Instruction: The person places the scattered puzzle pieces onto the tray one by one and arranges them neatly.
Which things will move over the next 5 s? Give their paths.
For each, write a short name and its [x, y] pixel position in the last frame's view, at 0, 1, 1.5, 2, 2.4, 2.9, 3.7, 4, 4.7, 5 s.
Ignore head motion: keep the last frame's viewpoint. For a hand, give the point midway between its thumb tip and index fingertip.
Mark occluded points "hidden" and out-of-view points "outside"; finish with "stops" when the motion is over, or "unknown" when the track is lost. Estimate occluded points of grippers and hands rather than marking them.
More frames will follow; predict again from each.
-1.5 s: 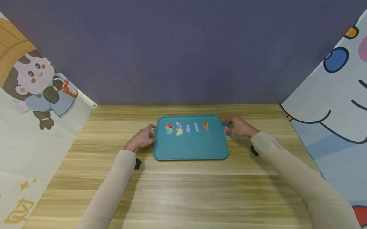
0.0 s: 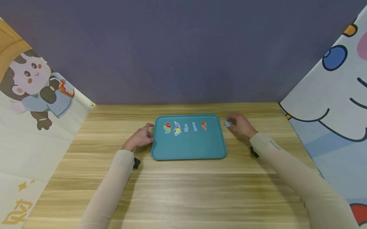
light blue triangular puzzle piece: [228, 124] [227, 122] [213, 124] [192, 135] [178, 140] [170, 146] stops
right hand: [230, 124] [227, 123] [213, 126] [191, 138] [177, 143] [169, 147] [182, 135] [198, 128] [232, 123] [231, 126]

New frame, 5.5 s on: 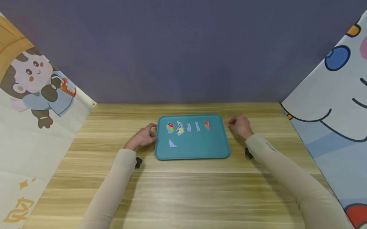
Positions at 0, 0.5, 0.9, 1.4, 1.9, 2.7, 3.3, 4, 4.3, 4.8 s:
orange puzzle piece: [228, 123] [227, 120] [213, 122] [192, 135] [181, 142] stops
right hand: [231, 125] [229, 121] [216, 125] [194, 139] [182, 145] [182, 145] [210, 129] [237, 128] stops

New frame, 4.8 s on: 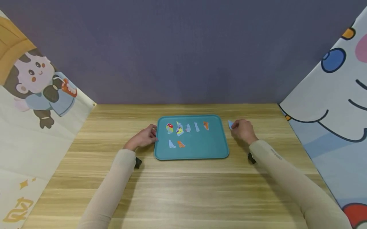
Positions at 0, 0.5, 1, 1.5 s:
light blue curved puzzle piece: [231, 125] [222, 124] [203, 133] [190, 141]
right hand: [235, 130] [225, 130] [206, 139] [193, 147]

